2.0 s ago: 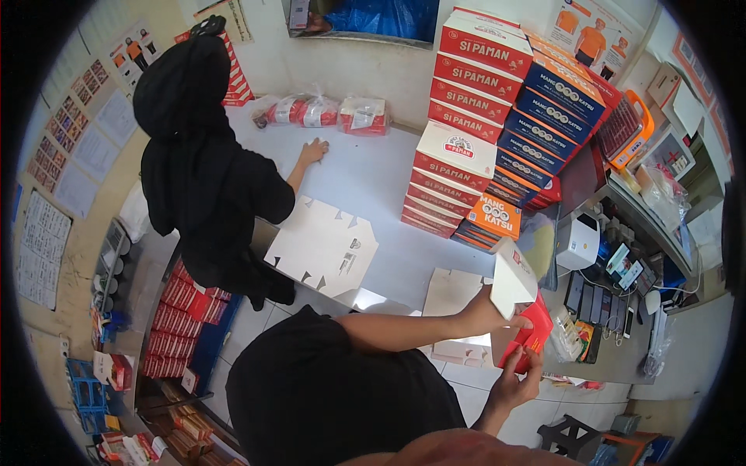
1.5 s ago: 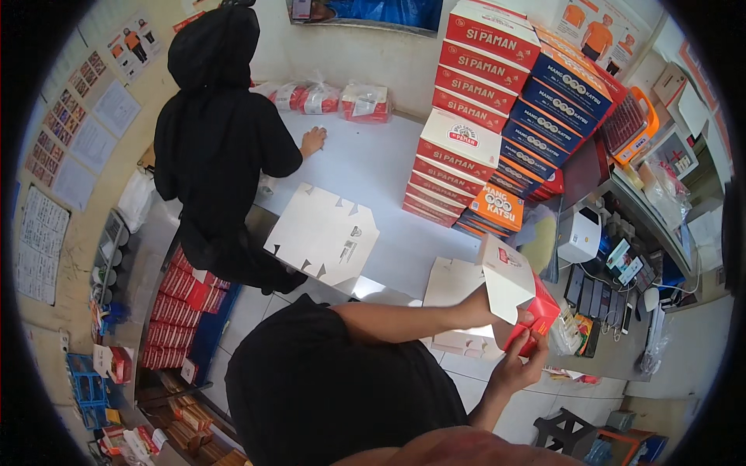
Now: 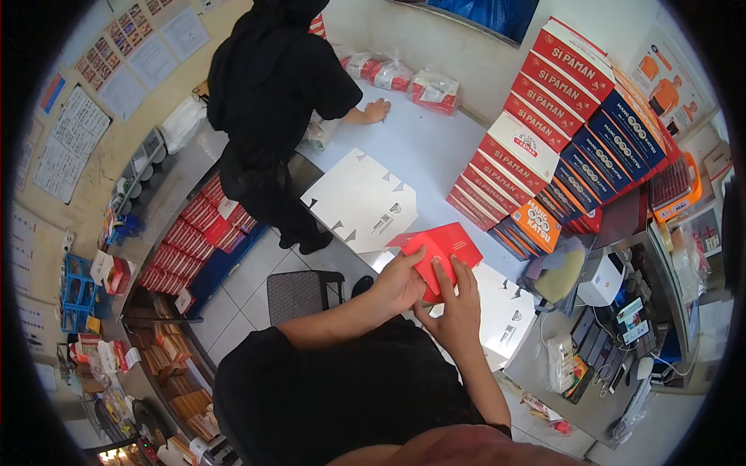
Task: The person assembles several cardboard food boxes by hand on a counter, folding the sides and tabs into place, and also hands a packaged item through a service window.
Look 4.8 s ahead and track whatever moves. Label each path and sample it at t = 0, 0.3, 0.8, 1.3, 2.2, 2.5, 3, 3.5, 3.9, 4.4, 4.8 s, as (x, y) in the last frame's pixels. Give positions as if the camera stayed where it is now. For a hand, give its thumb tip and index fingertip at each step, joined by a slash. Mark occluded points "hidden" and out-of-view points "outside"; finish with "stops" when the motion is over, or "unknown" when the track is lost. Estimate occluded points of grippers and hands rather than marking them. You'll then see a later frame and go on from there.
red and white Si Paman food box: (441, 256) (442, 259) (445, 280) (449, 278) (463, 285) (458, 297) (465, 287) (490, 307) (494, 287) (488, 284) (476, 280)
left hand: (425, 247)/(439, 243) (420, 245)/(438, 242) (445, 254)/(448, 247) (455, 274)/(457, 260) (449, 263)/(454, 271) (441, 263)/(446, 268) (456, 277)/(457, 266) (463, 295)/(471, 271) (472, 294)/(498, 240) (479, 296)/(495, 245) (453, 228)/(475, 250)
right hand: (426, 301)/(441, 264) (437, 307)/(443, 269) (470, 306)/(482, 291) (467, 307)/(472, 289) (473, 306)/(481, 300) (477, 315)/(483, 309) (474, 296)/(486, 293) (503, 317)/(526, 287) (544, 287)/(546, 265) (516, 304)/(512, 281) (490, 308)/(507, 294)

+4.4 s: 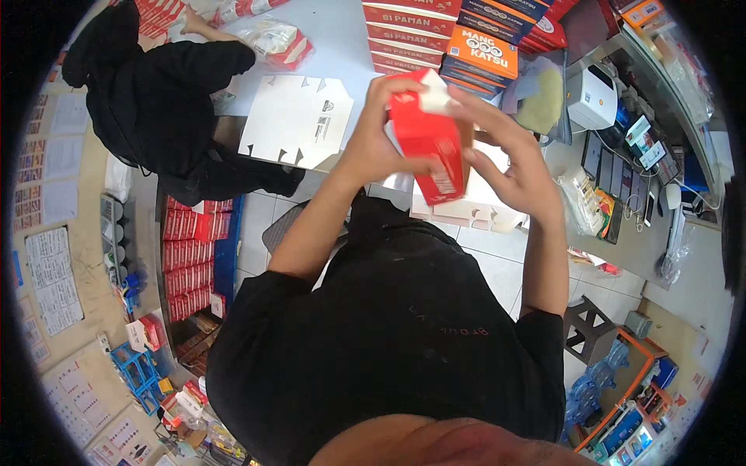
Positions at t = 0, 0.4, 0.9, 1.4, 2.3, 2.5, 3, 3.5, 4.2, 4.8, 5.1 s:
red and white Si Paman food box: (431, 137) (426, 138) (412, 213) (427, 224) (387, 145) outside outside hidden hidden outside outside
red and white Si Paman food box: (478, 196) (478, 196) (478, 196) (478, 196) (478, 196) (478, 196) (478, 196) (478, 196) (551, 205) (470, 292) (371, 328)
left hand: (432, 156)/(421, 89) (373, 95)/(417, 107) (404, 149)/(444, 166) (376, 214)/(387, 193) (379, 170)/(411, 177) (359, 154)/(380, 163) (346, 144)/(362, 150) (414, 215)/(444, 200) (451, 181)/(445, 183) (452, 198)/(458, 189) (424, 197)/(428, 178)
right hand: (478, 149)/(457, 121) (454, 165)/(467, 140) (462, 186)/(454, 162) (485, 241)/(479, 228) (414, 173)/(426, 109) (429, 3)/outside outside (530, 201)/(547, 195) (498, 247)/(510, 231) (456, 252)/(461, 234) (441, 244)/(440, 225)

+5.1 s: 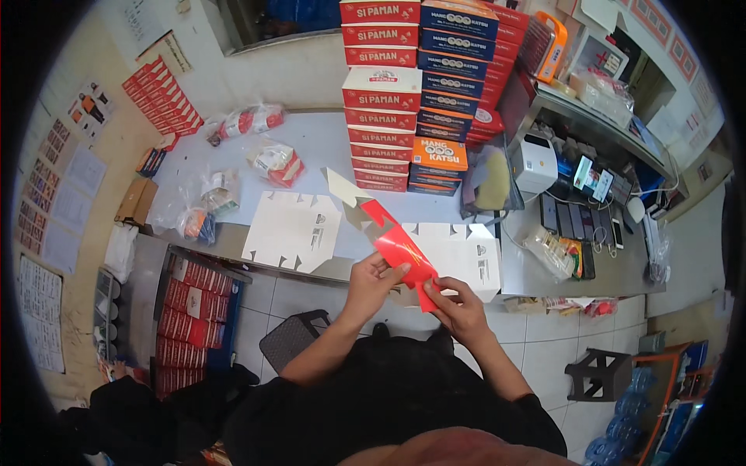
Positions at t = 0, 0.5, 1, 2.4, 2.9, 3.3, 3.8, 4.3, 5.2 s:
red and white Si Paman food box: (393, 242) (376, 249) (376, 254) (345, 252) (350, 267) (349, 260) (339, 273) (358, 275) (379, 283)
left hand: (410, 268)/(411, 254) (404, 275)/(403, 258) (386, 277)/(380, 247) (317, 243)/(322, 229) (340, 278)/(350, 266) (314, 269)/(317, 252) (336, 267)/(337, 259) (338, 275)/(347, 267) (323, 282)/(330, 220)
right hand: (430, 307)/(426, 285) (427, 290)/(426, 274) (410, 290)/(418, 278) (393, 274)/(392, 240) (371, 304)/(332, 264) (367, 261)/(364, 232) (357, 279)/(352, 268) (359, 273)/(365, 263) (385, 265)/(367, 234)

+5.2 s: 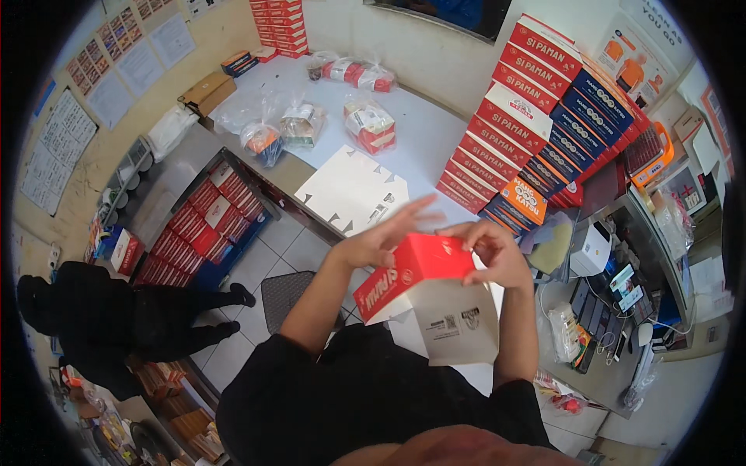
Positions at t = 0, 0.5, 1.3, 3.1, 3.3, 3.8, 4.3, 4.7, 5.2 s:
red and white Si Paman food box: (431, 285) (423, 278) (395, 280) (413, 324) (477, 158) (519, 92) hidden hidden hidden
red and white Si Paman food box: (484, 306) (484, 306) (484, 306) (484, 306) (484, 306) (484, 306) (484, 306) (485, 294) (486, 275)
left hand: (402, 265)/(429, 208) (413, 301)/(427, 240) (382, 234)/(415, 244) (404, 290)/(421, 296) (406, 279)/(423, 292) (398, 290)/(411, 300) (436, 294)/(432, 279) (447, 283)/(441, 272) (449, 260)/(445, 251)
right hand: (466, 277)/(463, 241) (468, 266)/(449, 252) (412, 313)/(418, 271) (440, 321)/(433, 280) (484, 204)/(510, 173) (525, 110)/(527, 89) (483, 309)/(507, 300) (486, 331)/(508, 329) (482, 323)/(491, 325)

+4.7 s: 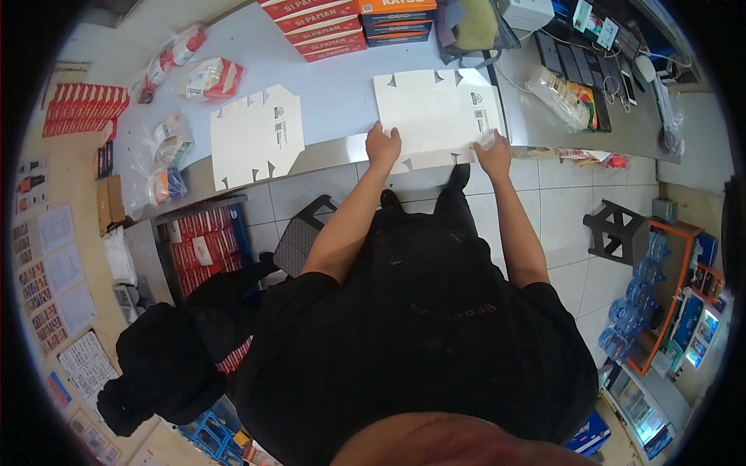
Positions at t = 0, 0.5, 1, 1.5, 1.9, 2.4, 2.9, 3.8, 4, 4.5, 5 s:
red and white Si Paman food box: (437, 116) (411, 104) (336, 62) (214, 204) (231, 230) (245, 231) (235, 223) (239, 223) (238, 216) (211, 243) (176, 233)
left hand: (397, 131)/(385, 125) (373, 115)/(363, 109) (403, 172)/(404, 163) (331, 143)/(337, 130) (348, 156)/(342, 140) (362, 174)/(355, 143) (335, 149)/(322, 146) (309, 148)/(322, 135) (280, 161)/(299, 133) (312, 176)/(321, 160) (257, 159)/(260, 145)
right hand: (477, 144)/(498, 127) (463, 142)/(474, 138) (427, 145)/(439, 120) (402, 172)/(378, 161) (390, 166)/(368, 151) (373, 174)/(379, 153) (364, 159)/(372, 150) (356, 187)/(358, 129) (387, 181)/(372, 136) (359, 209)/(301, 175) (330, 163)/(318, 133)

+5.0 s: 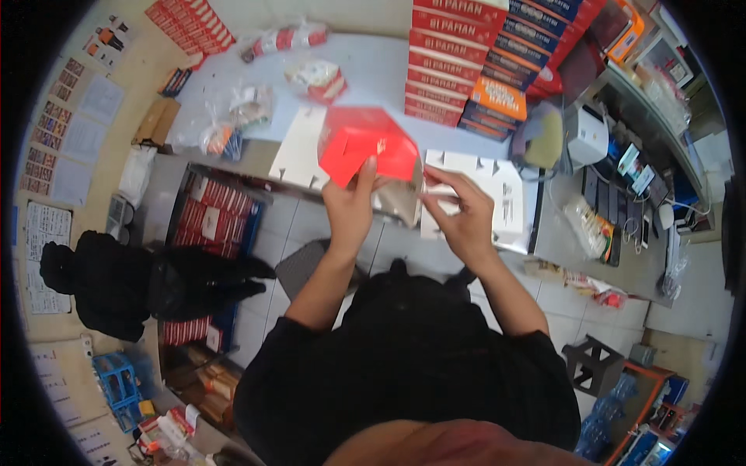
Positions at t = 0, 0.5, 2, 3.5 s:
red and white Si Paman food box: (369, 151) (363, 129) (404, 182) (408, 171)
left hand: (371, 160)/(375, 152) (375, 147)/(370, 131) (401, 171)/(400, 164) (349, 140)/(391, 145)
right hand: (426, 196)/(431, 169) (425, 160)/(426, 143) (422, 190)/(432, 173) (452, 202)/(454, 177)

